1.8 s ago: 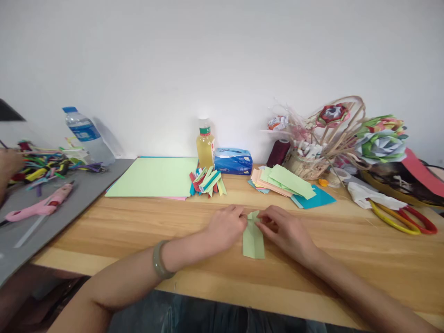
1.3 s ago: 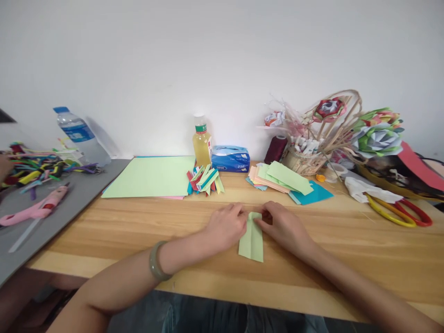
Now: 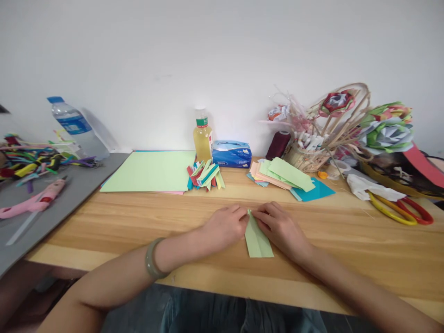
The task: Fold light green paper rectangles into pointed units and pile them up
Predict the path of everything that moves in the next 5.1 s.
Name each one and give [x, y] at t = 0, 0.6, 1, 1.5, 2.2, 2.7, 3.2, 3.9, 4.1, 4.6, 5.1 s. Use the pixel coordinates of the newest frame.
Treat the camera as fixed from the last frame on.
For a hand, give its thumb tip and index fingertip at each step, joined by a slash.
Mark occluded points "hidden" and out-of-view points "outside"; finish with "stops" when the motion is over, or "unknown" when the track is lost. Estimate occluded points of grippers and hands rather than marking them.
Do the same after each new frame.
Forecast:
light green paper rectangle: [257, 236] [257, 236] [257, 236] [258, 236] [249, 225] [246, 224] [251, 214] [252, 209] stops
left hand: [244, 221]/[243, 223] [246, 220]/[244, 221] [245, 224]/[245, 222] [241, 222]/[246, 221] [239, 213]/[244, 210] [241, 229]/[241, 235] [242, 234]/[246, 233] [238, 227]/[242, 229] [236, 229]/[240, 230] [237, 229]/[239, 232] [236, 225]/[242, 231]
right hand: [259, 216]/[250, 219] [258, 220]/[250, 219] [259, 220]/[248, 218] [265, 218]/[246, 215] [264, 238]/[262, 244] [270, 244]/[248, 241] [261, 226]/[253, 227] [258, 221]/[255, 227] [256, 218]/[257, 224] [255, 214]/[258, 220] [254, 214]/[258, 219]

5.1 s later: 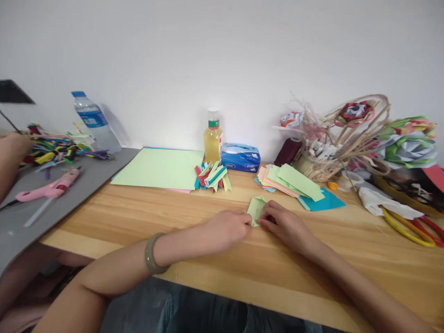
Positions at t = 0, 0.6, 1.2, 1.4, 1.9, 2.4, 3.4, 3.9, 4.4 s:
light green paper rectangle: [255, 212] [255, 211] [260, 212] [261, 223] [265, 233] stops
left hand: [242, 229]/[247, 235] [251, 231]/[250, 232] [251, 230]/[250, 231] [243, 218]/[247, 216] [241, 222]/[256, 217] [245, 225]/[256, 219] [244, 223]/[260, 220] [243, 222]/[260, 219] [245, 222]/[258, 221]
right hand: [260, 219]/[264, 224] [261, 219]/[263, 220] [278, 226]/[263, 225] [264, 247]/[253, 230] [266, 220]/[266, 216] [266, 216]/[262, 215] [268, 220]/[260, 219] [267, 222]/[261, 223] [274, 220]/[260, 217]

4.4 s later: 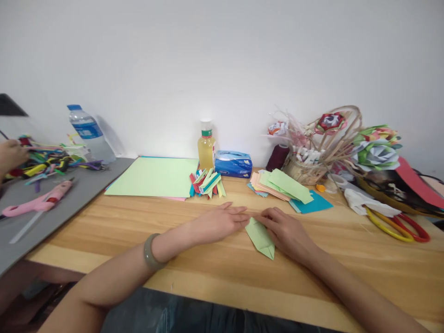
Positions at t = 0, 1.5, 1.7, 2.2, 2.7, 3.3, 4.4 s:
light green paper rectangle: [260, 238] [255, 214] stops
left hand: [239, 227]/[251, 226] [241, 220]/[241, 224] [242, 221]/[245, 222] [244, 219]/[246, 222] [242, 218]/[245, 219] [242, 217]/[244, 219] [249, 220]/[250, 220]
right hand: [267, 224]/[254, 221] [271, 216]/[268, 221] [269, 214]/[269, 220] [269, 213]/[269, 219] [269, 214]/[269, 218] [267, 213]/[269, 218] [274, 224]/[262, 218]

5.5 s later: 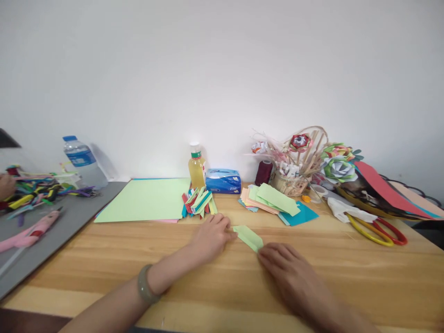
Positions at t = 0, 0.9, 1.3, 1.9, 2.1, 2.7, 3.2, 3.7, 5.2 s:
left hand: [231, 237]/[238, 236] [237, 246]/[241, 241] [235, 241]/[233, 242] [238, 245]/[233, 243] [238, 245]/[241, 238] [236, 244]/[236, 243] [236, 242]/[237, 241] [234, 237]/[235, 240] [229, 250]/[239, 241]
right hand: [270, 267]/[253, 259] [265, 246]/[256, 241] [263, 245]/[256, 243] [264, 244]/[253, 237] [263, 243]/[253, 240] [262, 240]/[258, 242] [260, 239]/[260, 243] [259, 235]/[261, 241] [263, 260]/[255, 241]

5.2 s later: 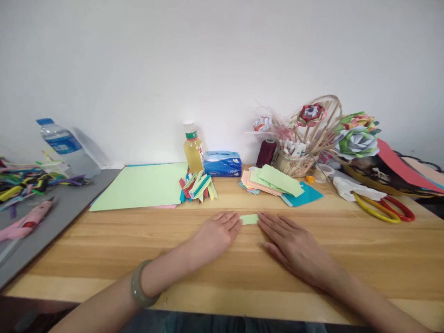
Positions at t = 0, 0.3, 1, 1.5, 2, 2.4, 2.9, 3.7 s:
left hand: [231, 233]/[241, 224] [232, 231]/[240, 222] [227, 231]/[242, 226] [229, 232]/[242, 226] [240, 222]/[238, 224] [243, 225]/[237, 222] [240, 218]/[235, 221] [233, 210]/[230, 218]
right hand: [266, 242]/[257, 224] [239, 257]/[236, 219] [263, 240]/[258, 220] [257, 238]/[250, 217] [257, 224]/[254, 220] [251, 221]/[250, 222] [250, 217]/[250, 220] [251, 209]/[255, 212]

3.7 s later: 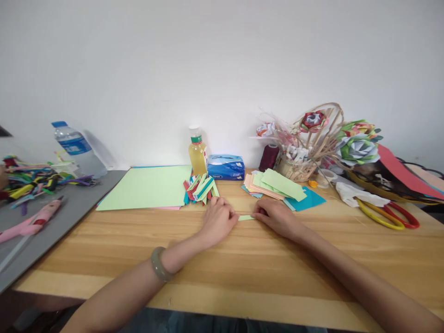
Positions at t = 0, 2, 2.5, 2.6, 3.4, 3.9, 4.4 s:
light green paper rectangle: [246, 217] [243, 216] [241, 214] [242, 214] [247, 227] [253, 224] [196, 179]
left hand: [236, 213]/[233, 220] [248, 210]/[242, 218] [238, 199]/[238, 216] [237, 198]/[235, 214] [248, 230]/[244, 235] [245, 227]/[246, 236] [196, 177]/[195, 187]
right hand: [254, 213]/[257, 216] [244, 217]/[239, 229] [246, 220]/[246, 232] [248, 222]/[244, 229] [257, 232]/[255, 242] [261, 222]/[273, 236] [291, 181]/[286, 186]

